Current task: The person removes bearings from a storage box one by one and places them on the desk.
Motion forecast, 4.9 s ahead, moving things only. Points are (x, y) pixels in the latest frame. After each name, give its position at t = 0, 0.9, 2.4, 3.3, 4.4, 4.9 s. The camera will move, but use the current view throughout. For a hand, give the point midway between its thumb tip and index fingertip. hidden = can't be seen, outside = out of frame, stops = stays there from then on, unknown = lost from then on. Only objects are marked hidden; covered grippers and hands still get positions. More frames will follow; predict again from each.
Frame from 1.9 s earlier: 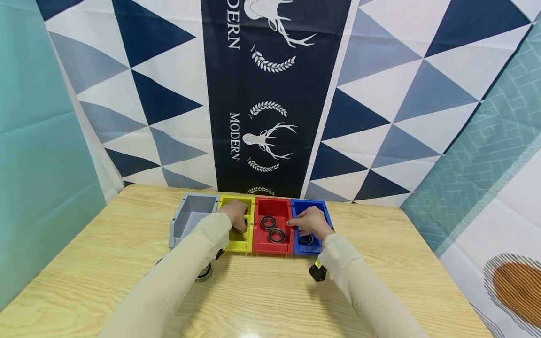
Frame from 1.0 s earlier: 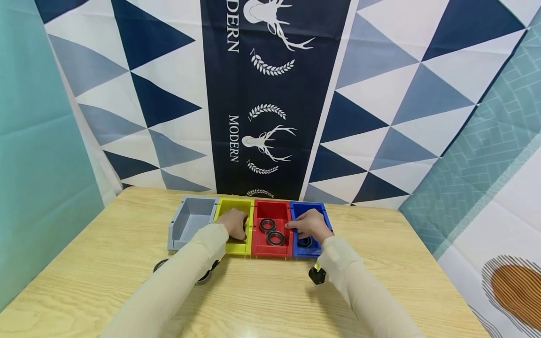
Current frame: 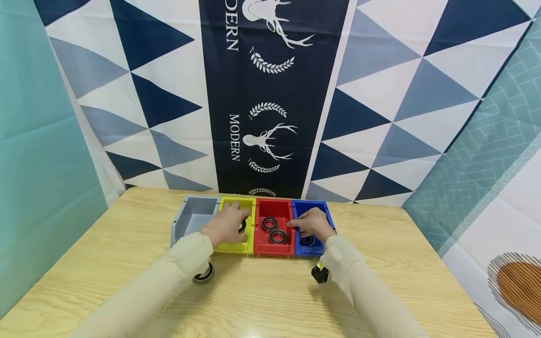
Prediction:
black and silver ring bearing: (239, 225) (226, 247) (198, 300) stops
left hand: (256, 226) (241, 251) (208, 307) (236, 210) (229, 217) (231, 215)
right hand: (301, 225) (300, 224) (302, 223) (303, 223) (287, 212) (275, 216)

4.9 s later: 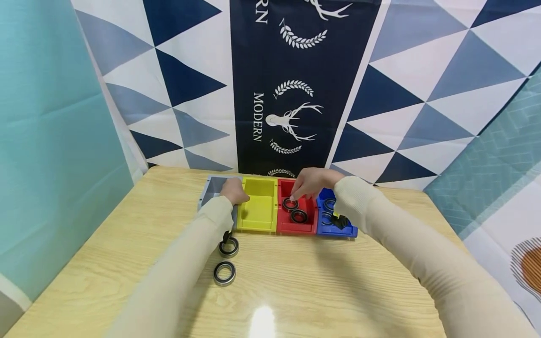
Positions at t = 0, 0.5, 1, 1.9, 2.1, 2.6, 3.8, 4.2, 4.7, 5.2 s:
black and silver ring bearing: (298, 216) (298, 216) (298, 216) (295, 216) (295, 216) (294, 215) (293, 217) (291, 228) (286, 248) (286, 256)
right hand: (300, 199) (299, 210) (300, 217) (301, 217) (301, 218) (297, 218) (291, 216) (289, 229) (286, 251) (287, 259)

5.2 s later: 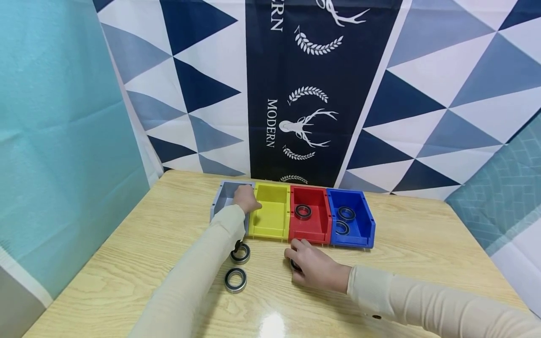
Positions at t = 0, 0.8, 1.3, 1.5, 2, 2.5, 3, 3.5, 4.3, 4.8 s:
right hand: (299, 267) (310, 245) (313, 218) (310, 212) (307, 213) (306, 219) (305, 215) (304, 211) (305, 207) (305, 213)

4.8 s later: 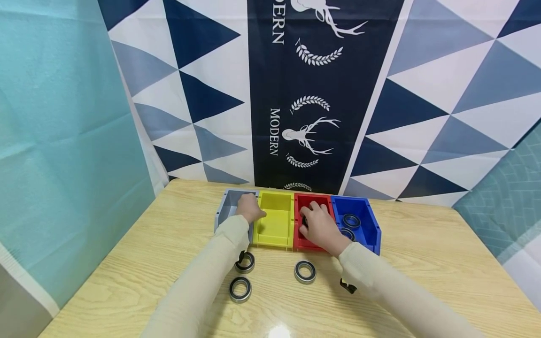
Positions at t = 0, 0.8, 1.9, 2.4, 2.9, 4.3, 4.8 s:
black and silver ring bearing: (309, 222) (311, 251) (305, 296) (306, 299) stops
left hand: (271, 214) (271, 214) (271, 213) (270, 213) (277, 208) (310, 220) (309, 220)
right hand: (309, 220) (310, 253) (305, 299) (306, 303) (305, 303) (354, 243) (360, 224)

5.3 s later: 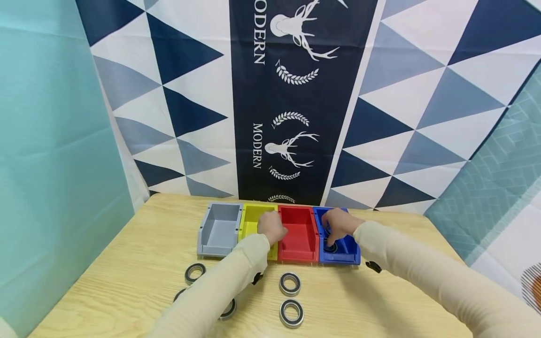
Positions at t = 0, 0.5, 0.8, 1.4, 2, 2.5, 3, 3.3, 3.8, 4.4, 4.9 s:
black and silver ring bearing: (330, 246) (330, 246) (330, 246) (330, 243) (329, 231) (331, 231) (331, 241) (329, 251) (324, 270) (322, 283) (323, 283)
right hand: (335, 238) (332, 243) (332, 244) (334, 242) (332, 236) (333, 235) (332, 245) (329, 255) (325, 273) (324, 288) (323, 288)

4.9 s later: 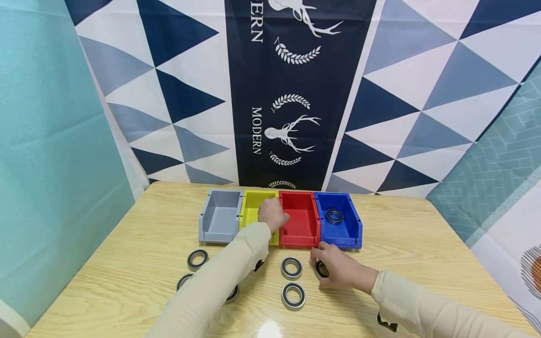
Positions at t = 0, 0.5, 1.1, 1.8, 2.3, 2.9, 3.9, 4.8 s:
right hand: (325, 274) (329, 278) (344, 242) (341, 215) (339, 218) (336, 221) (333, 215) (337, 221)

